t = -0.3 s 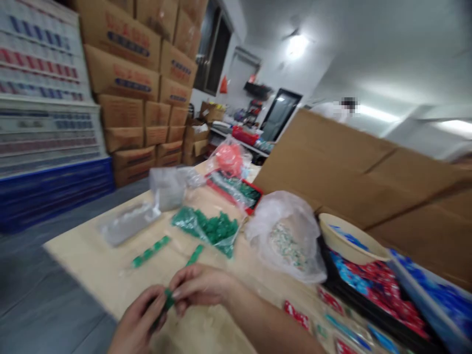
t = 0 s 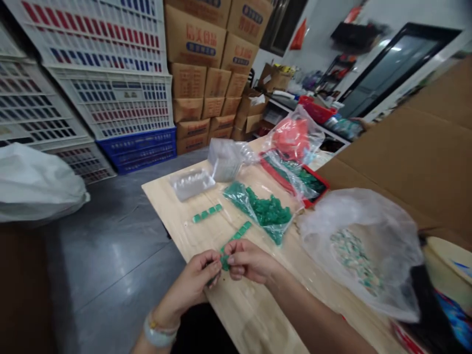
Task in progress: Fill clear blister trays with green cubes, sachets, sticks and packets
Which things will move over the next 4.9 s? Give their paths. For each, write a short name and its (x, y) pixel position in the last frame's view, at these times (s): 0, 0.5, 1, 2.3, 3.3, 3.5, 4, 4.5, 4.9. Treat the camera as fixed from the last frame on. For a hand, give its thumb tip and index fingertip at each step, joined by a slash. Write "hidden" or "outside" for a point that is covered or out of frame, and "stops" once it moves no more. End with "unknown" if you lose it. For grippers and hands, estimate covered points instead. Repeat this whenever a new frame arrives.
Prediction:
bunch of dark green plastic sticks: (221, 263) (209, 247) (206, 250) hidden (257, 231) (253, 236) (240, 238) (234, 241) (194, 250)
left hand: (224, 261)/(220, 271) (210, 238)/(209, 244) (206, 238)/(206, 246) (294, 176)/(294, 174) (271, 235)/(271, 234) (256, 237)/(260, 239) (248, 240)/(250, 238) (240, 245)/(241, 241) (200, 237)/(204, 239)
right hand: (227, 263)/(230, 258) (217, 241)/(220, 241) (216, 249)/(212, 245) (302, 227)/(298, 221) (271, 235)/(267, 231) (264, 239)/(260, 234) (251, 240)/(251, 245) (250, 239)/(246, 241) (200, 230)/(197, 226)

